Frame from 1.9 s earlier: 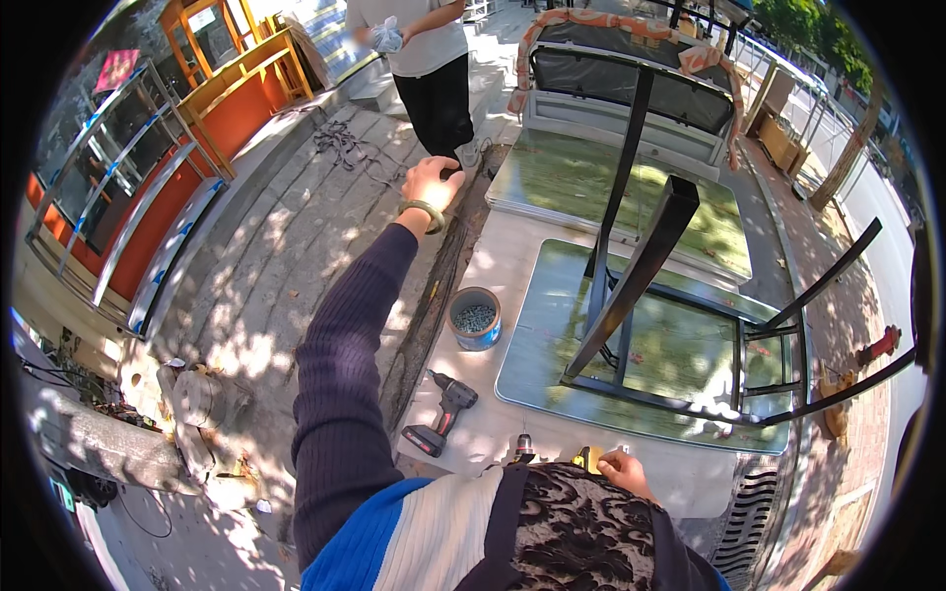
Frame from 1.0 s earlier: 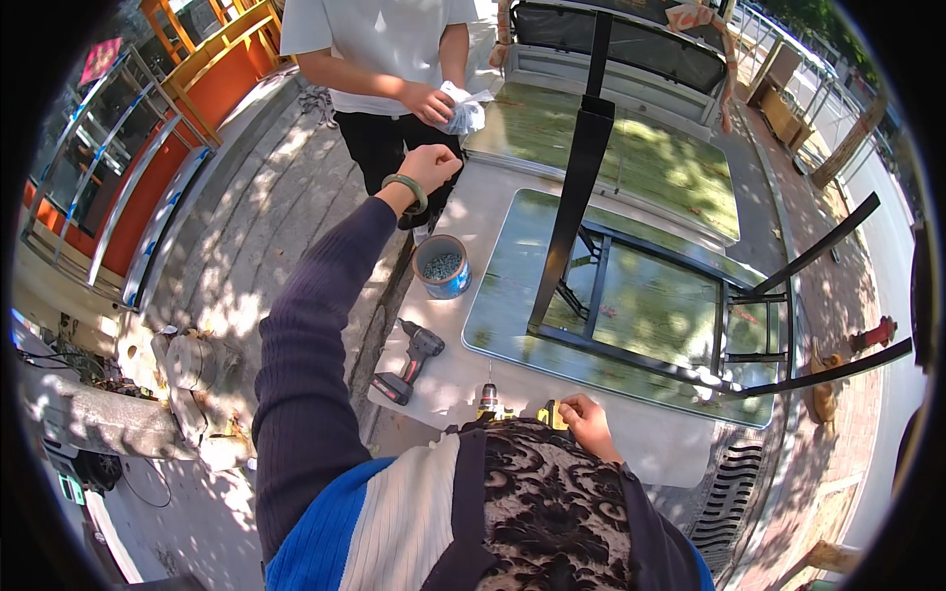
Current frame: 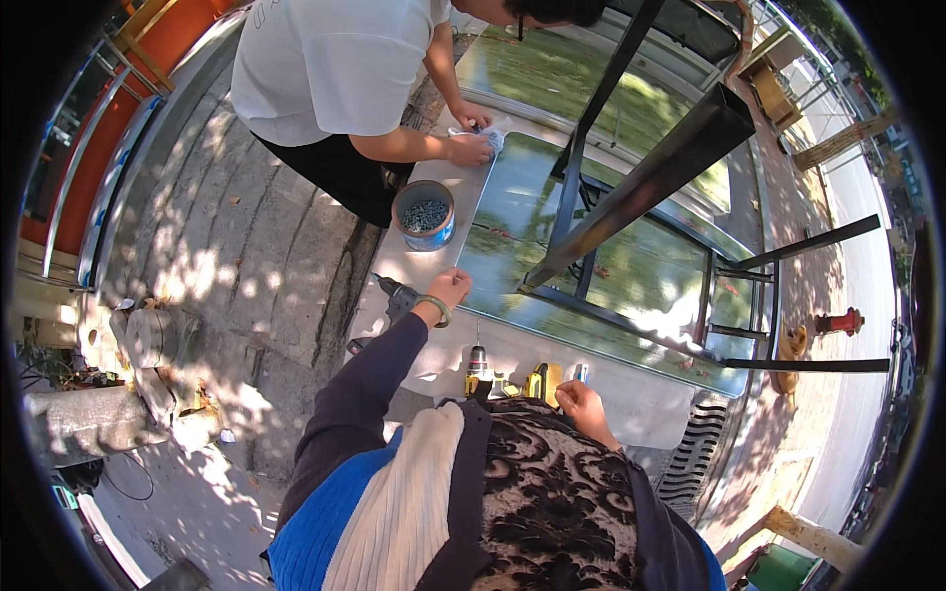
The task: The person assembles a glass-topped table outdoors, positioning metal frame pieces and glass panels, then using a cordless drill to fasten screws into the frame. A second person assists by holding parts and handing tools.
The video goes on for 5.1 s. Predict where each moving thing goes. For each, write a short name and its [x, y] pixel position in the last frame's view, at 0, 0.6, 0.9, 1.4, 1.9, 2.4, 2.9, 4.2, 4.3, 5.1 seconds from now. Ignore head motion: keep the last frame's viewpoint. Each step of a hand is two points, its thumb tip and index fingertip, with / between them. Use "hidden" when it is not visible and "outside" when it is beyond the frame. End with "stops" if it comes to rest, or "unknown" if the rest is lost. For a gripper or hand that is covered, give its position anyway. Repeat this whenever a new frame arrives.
black plastic leg end cap: hidden hidden hidden hidden hidden [499, 198] [499, 198] hidden hidden [518, 345]
left hand: [470, 282]/[468, 282] [484, 290]/[481, 290] [461, 315]/[460, 313] [471, 319]/[470, 318] [465, 329]/[464, 327] [459, 327]/[457, 327] [463, 345]/[438, 335] [465, 354]/[440, 344] [465, 354]/[440, 343] [452, 341]/[436, 337]
right hand: [559, 393]/[561, 392] [564, 399]/[564, 399] [561, 394]/[563, 396] [566, 398]/[567, 399] [564, 397]/[565, 397] [526, 363]/[529, 352] [499, 231]/[521, 218] [479, 180]/[485, 165] [480, 177]/[489, 161] [513, 354]/[519, 319]

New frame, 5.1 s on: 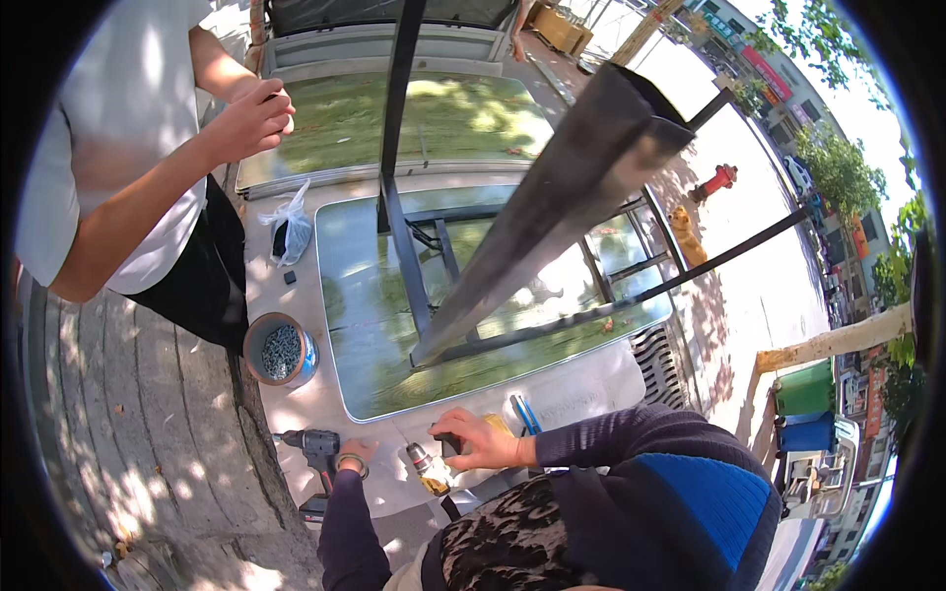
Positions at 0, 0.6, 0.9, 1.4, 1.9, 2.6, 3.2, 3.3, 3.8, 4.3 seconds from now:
black plastic leg end cap: [448, 440] [718, 325] [818, 273] [802, 212] [802, 221] stops
black plastic leg end cap: hidden [727, 319] [774, 289] [779, 282] [791, 279] [793, 232] [794, 176] [783, 137] [746, 108] [754, 115]
left hand: [383, 447]/[366, 450] [714, 298]/[722, 307] [758, 270]/[762, 274] [764, 268]/[765, 269] [779, 267]/[777, 267] [778, 217]/[771, 208] [779, 168]/[764, 160] [796, 181]/[773, 165] [792, 247]/[787, 225] [793, 245]/[787, 225]
right hand: [449, 451]/[433, 418] [722, 345]/[723, 339] [813, 278]/[819, 268] [809, 221]/[807, 214] [805, 233]/[807, 217] [828, 231]/[805, 204] [771, 165]/[772, 153] [759, 127]/[757, 118] [727, 93]/[723, 88] [731, 110]/[731, 97]

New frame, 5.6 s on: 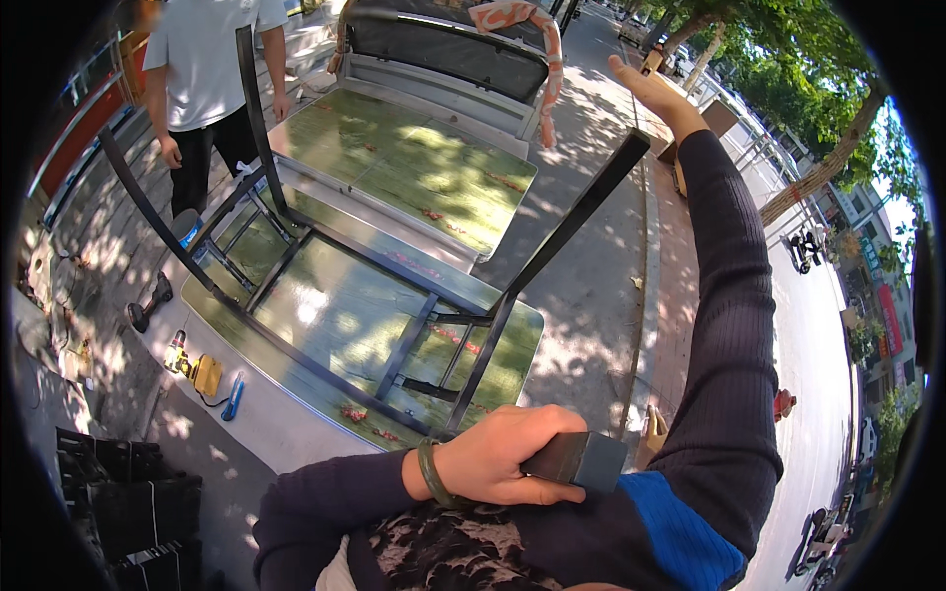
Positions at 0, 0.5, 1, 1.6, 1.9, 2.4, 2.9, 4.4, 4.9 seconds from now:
black plastic leg end cap: [600, 462] [600, 462] [571, 456] [593, 468] [576, 450] [577, 443] [408, 358] hidden hidden
left hand: [575, 504]/[588, 439] [543, 484]/[550, 439] [444, 385]/[431, 384] [500, 354]/[492, 360] [507, 360]/[502, 369] [505, 355]/[502, 363] [505, 362]/[503, 372] [133, 146]/[133, 148] [127, 156]/[125, 163]
right hand: [619, 66]/[624, 77] [735, 324]/[650, 228] [540, 459]/[552, 431] [509, 480]/[547, 470] [516, 445]/[550, 457] [518, 442]/[551, 452] [371, 379]/[419, 383] [262, 206]/[260, 218] [256, 219]/[254, 229]

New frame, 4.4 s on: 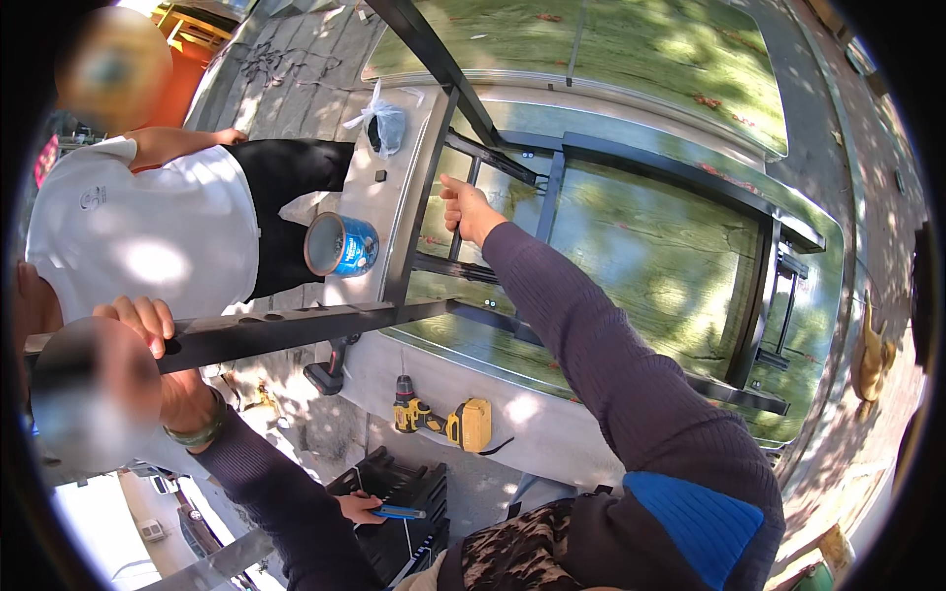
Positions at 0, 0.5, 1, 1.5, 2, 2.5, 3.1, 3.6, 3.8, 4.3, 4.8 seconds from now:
green glass-topped folding table with black legs: [636, 259] [633, 264] [707, 301] [674, 286] [659, 280] [645, 286] [631, 269] [638, 271] [653, 262] [644, 278] [703, 312]
left hand: [116, 347]/[121, 341] [120, 388]/[133, 393] [533, 517]/[498, 529] [697, 398]/[703, 380] [698, 387]/[698, 371] [628, 463]/[617, 455] [719, 493]/[709, 494] [683, 454]/[662, 450] [655, 405]/[646, 403] [654, 414]/[654, 413] [751, 444]/[743, 458]
right hand: [443, 173]/[449, 193] [441, 195]/[449, 213] [537, 245]/[538, 233] [712, 471]/[709, 468] [717, 475]/[717, 470] [727, 483]/[737, 465] [785, 397]/[776, 399] [798, 407]/[788, 409] [811, 410]/[797, 416] [822, 424]/[807, 438] [872, 449]/[863, 468]

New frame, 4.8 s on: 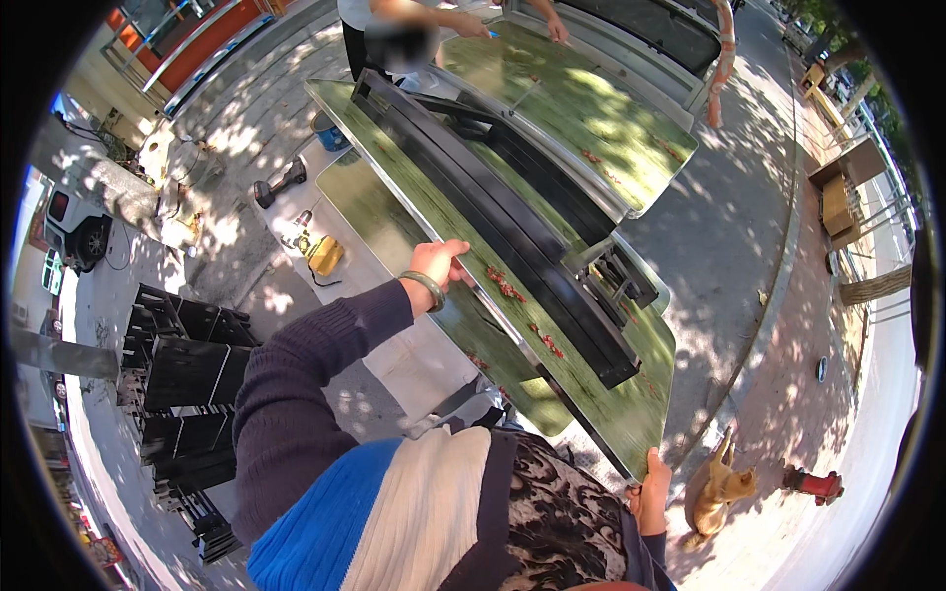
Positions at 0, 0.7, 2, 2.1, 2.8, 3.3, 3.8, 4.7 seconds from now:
green glass-topped folding table with black legs: [495, 236] [531, 249] [551, 183] [548, 188] [601, 278] [608, 273] [549, 269] [620, 138]
left hand: [461, 244]/[456, 263] [531, 216]/[532, 241] [469, 81]/[453, 70] [469, 82]/[451, 72] [700, 273]/[695, 221] [756, 327]/[728, 293] [685, 299]/[651, 237] [699, 361]/[657, 368]
right hand: [657, 446]/[644, 467] [766, 480]/[751, 458] [800, 421]/[803, 413] [800, 425]/[802, 418] [763, 436]/[772, 414] [758, 426]/[761, 412] [765, 319]/[749, 304] [646, 184]/[638, 197]

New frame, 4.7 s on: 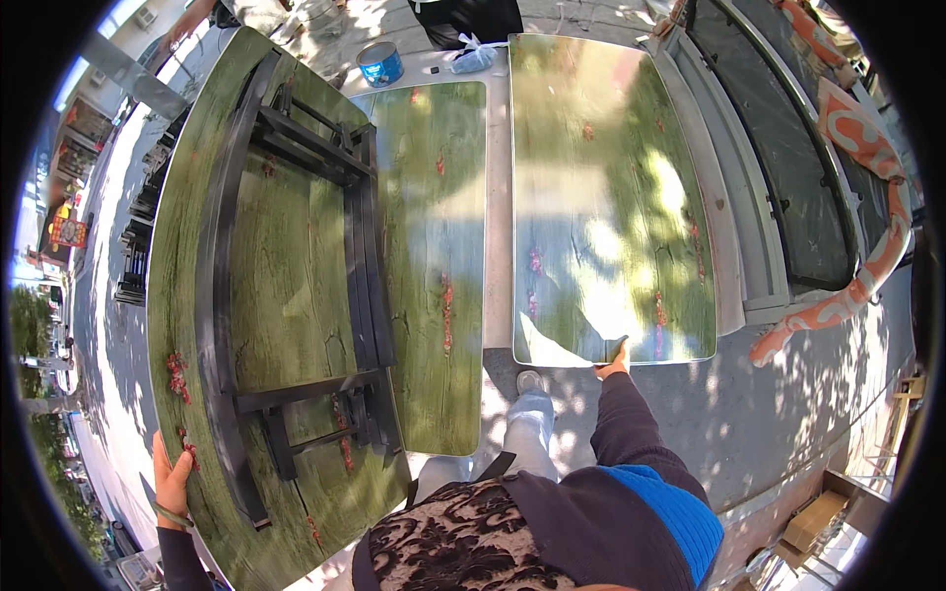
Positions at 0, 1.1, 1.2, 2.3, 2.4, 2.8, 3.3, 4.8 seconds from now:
green glass-topped folding table with black legs: [288, 281] [310, 253] [309, 252] [303, 280] [305, 281] [308, 286] [291, 298] [271, 378]
green glass tabletop panel: [609, 199] [603, 206] [605, 203] [591, 196] [593, 195] [589, 201] [581, 204] [590, 264]
left hand: [189, 450]/[177, 418] [218, 459]/[206, 440] [217, 461]/[206, 444] [212, 469]/[188, 439] [212, 470]/[188, 438] [215, 467]/[192, 432] [214, 461]/[200, 425] [225, 433]/[219, 400]
right hand: [630, 340]/[615, 342] [569, 359]/[581, 351] [565, 360]/[574, 352] [627, 346]/[607, 356] [629, 345]/[609, 354] [632, 344]/[611, 355] [623, 344]/[604, 363] [570, 419]/[570, 418]

